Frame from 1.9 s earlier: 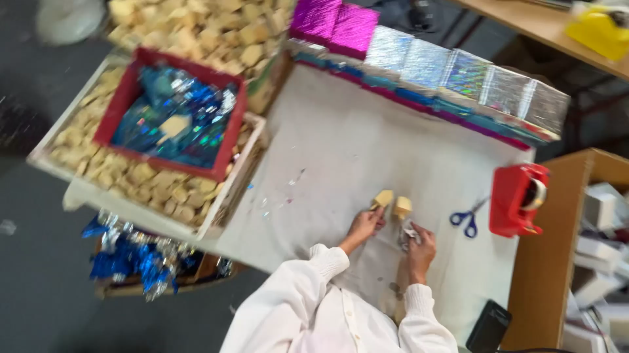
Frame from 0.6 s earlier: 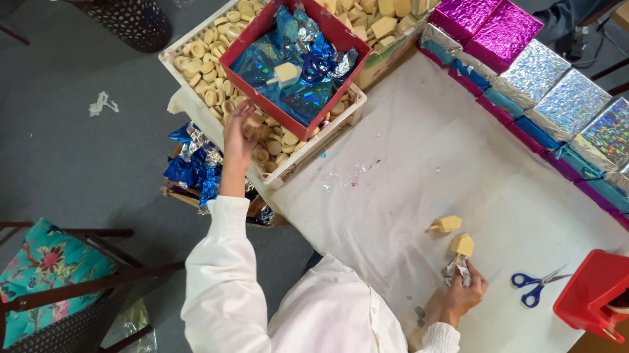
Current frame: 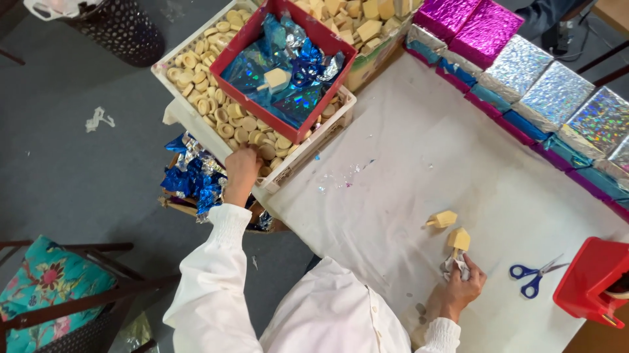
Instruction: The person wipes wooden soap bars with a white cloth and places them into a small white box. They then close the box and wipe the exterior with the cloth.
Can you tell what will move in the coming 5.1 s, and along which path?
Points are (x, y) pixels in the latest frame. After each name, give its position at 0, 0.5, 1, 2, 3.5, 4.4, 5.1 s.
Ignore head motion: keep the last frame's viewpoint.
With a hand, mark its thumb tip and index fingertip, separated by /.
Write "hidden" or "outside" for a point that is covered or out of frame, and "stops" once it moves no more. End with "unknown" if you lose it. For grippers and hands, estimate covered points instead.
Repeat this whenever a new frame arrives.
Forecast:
white cloth: (455, 267) (456, 267) (462, 265) (446, 251) (440, 249) (443, 253) (442, 246)
round wooden disc: (307, 164) (370, 193) (393, 211) (433, 241) (434, 239) (433, 241) (427, 242)
left hand: (260, 160)/(256, 153) (373, 192)/(369, 187) (434, 255)/(441, 249) (436, 253)/(442, 235) stops
right hand: (457, 263)/(466, 255) (457, 270)/(467, 258) (462, 267)/(473, 256) (449, 262)/(452, 246) (440, 263)/(442, 248) (442, 267)/(443, 251) (445, 254)/(449, 239)

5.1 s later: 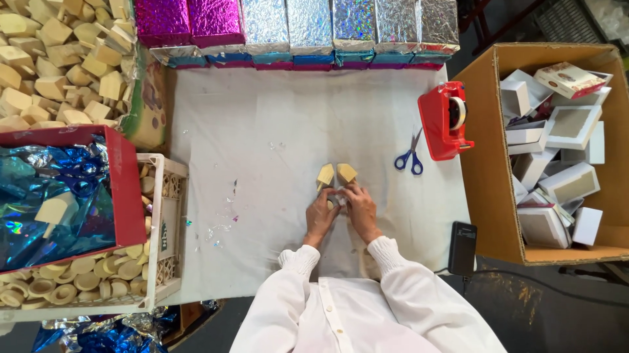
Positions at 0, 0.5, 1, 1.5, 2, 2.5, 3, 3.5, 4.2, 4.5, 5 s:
white cloth: (340, 200) (340, 199) (336, 206) (359, 199) (339, 202) (338, 199) (335, 201) (335, 202) (338, 209) (336, 200) (339, 197)
round wooden disc: (330, 204) (332, 204) (349, 201) (356, 197) (364, 193) stops
left hand: (341, 206)/(333, 190) (343, 206)/(335, 189) (329, 208)/(320, 195) (343, 211)/(337, 187) (336, 209)/(330, 190) stops
right hand: (348, 202)/(339, 191) (348, 202)/(340, 190) (346, 218)/(335, 206) (362, 204)/(359, 191) (346, 206)/(336, 194) (347, 204)/(339, 192) (343, 206)/(337, 195) (342, 207)/(336, 195) (344, 217)/(336, 207) (344, 204)/(335, 194) (342, 198)/(336, 188)

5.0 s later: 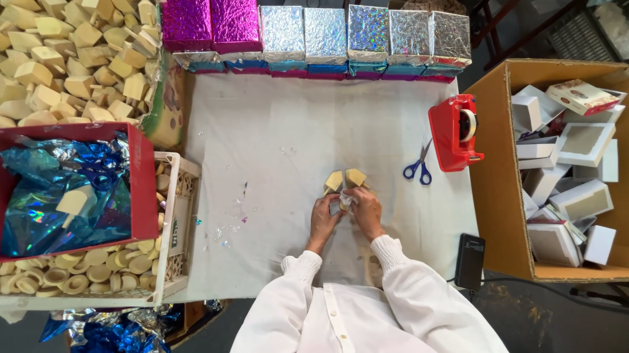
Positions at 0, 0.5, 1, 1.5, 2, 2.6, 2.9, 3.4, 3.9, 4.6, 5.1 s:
white cloth: (347, 201) (348, 203) (349, 215) (368, 203) (369, 205) (361, 197) (347, 212) (362, 211) (351, 205) (355, 232) (398, 222)
round wooden disc: (334, 206) (336, 206) (346, 204) (347, 204) (347, 204) (346, 204) (346, 204) (346, 203) (344, 203) stops
left hand: (346, 213)/(339, 195) (344, 212)/(338, 192) (340, 213)/(338, 192) (347, 212)/(340, 193) (347, 212)/(340, 193) (348, 211)/(340, 192) (340, 213)/(341, 194) (348, 211)/(341, 193) (347, 213)/(341, 194) (346, 213)/(340, 194) (310, 236)/(308, 225)
right hand: (350, 202)/(345, 192) (354, 209)/(346, 199) (353, 224)/(346, 213) (370, 211)/(367, 196) (371, 208)/(369, 195) (362, 204)/(361, 190) (351, 222)/(344, 208) (365, 223)/(361, 208) (353, 211)/(351, 198) (355, 237)/(350, 227) (394, 221)/(400, 213)

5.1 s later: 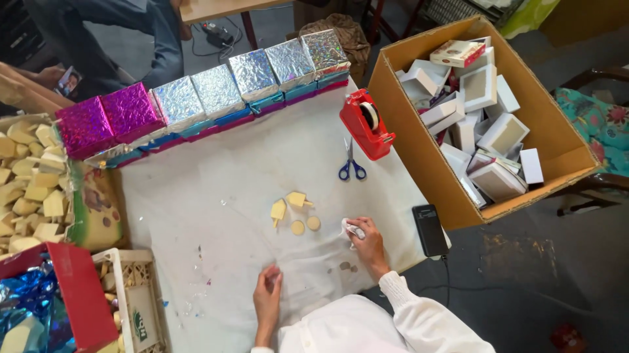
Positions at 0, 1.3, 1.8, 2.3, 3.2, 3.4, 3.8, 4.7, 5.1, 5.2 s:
white cloth: (352, 230) (342, 208) (343, 207) (315, 225) (350, 226) (364, 224) (360, 223) (358, 226) (304, 268) (274, 286)
small white open box: hidden hidden hidden hidden (476, 167) (476, 167) (465, 166) (513, 132) (359, 219) (356, 230)
right hand: (348, 231)/(350, 221) (341, 233)/(346, 211) (344, 223)/(347, 206) (328, 233)/(329, 222) (374, 229)/(377, 217) (457, 181)/(467, 171) (484, 147)/(494, 149) (489, 155)/(509, 149) (369, 234)/(376, 214) (362, 246)/(371, 226)

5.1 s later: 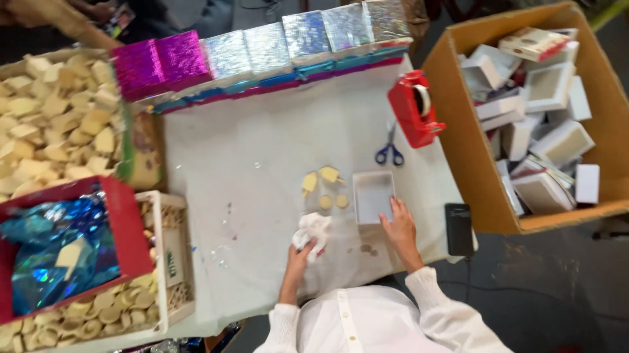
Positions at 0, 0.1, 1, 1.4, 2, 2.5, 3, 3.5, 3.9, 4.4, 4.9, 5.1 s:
white cloth: (312, 234) (280, 245) (306, 236) (349, 227) (359, 212) (339, 199) (336, 202) (336, 198) (337, 195) (334, 196) (334, 196) (329, 203)
small white open box: (374, 197) (368, 207) (337, 208) (333, 207) (334, 209) (338, 204) (344, 201) stops
left hand: (315, 241)/(314, 237) (285, 250)/(285, 245) (308, 243)/(310, 241) (348, 234)/(350, 225) (343, 234)/(304, 208) (346, 231)/(311, 199) stops
right hand: (381, 214)/(393, 196) (372, 223)/(385, 206) (346, 232)/(355, 209) (355, 239)/(349, 222) (364, 215)/(362, 202) (347, 207)/(343, 196) (337, 205)/(330, 195) (340, 210)/(333, 200) (344, 198)/(337, 190) (341, 203)/(334, 193) (342, 201)/(333, 191) (338, 213)/(328, 202)

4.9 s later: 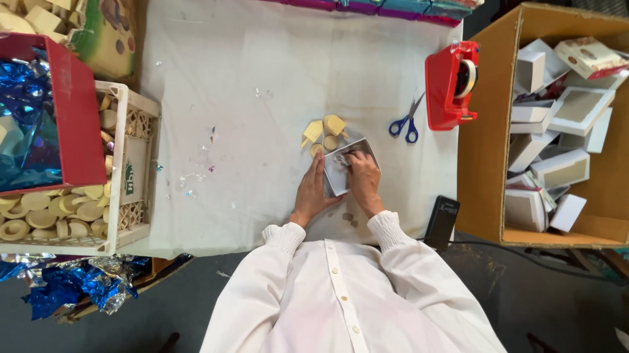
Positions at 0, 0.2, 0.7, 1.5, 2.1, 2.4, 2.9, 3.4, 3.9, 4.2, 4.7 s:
white cloth: (342, 162) (335, 168) (331, 174) (346, 162) (333, 170) (344, 162) (353, 162) (337, 163) (351, 164) (345, 179) (330, 170)
right hand: (349, 169)/(343, 156) (342, 181)/(335, 166) (338, 181)/(330, 167) (352, 170)/(345, 157) (345, 179)/(335, 166) (352, 168)/(343, 156) (359, 171)/(351, 159) (346, 169)/(336, 156) (362, 169)/(358, 158) (352, 183)/(344, 177) (333, 171)/(326, 164)

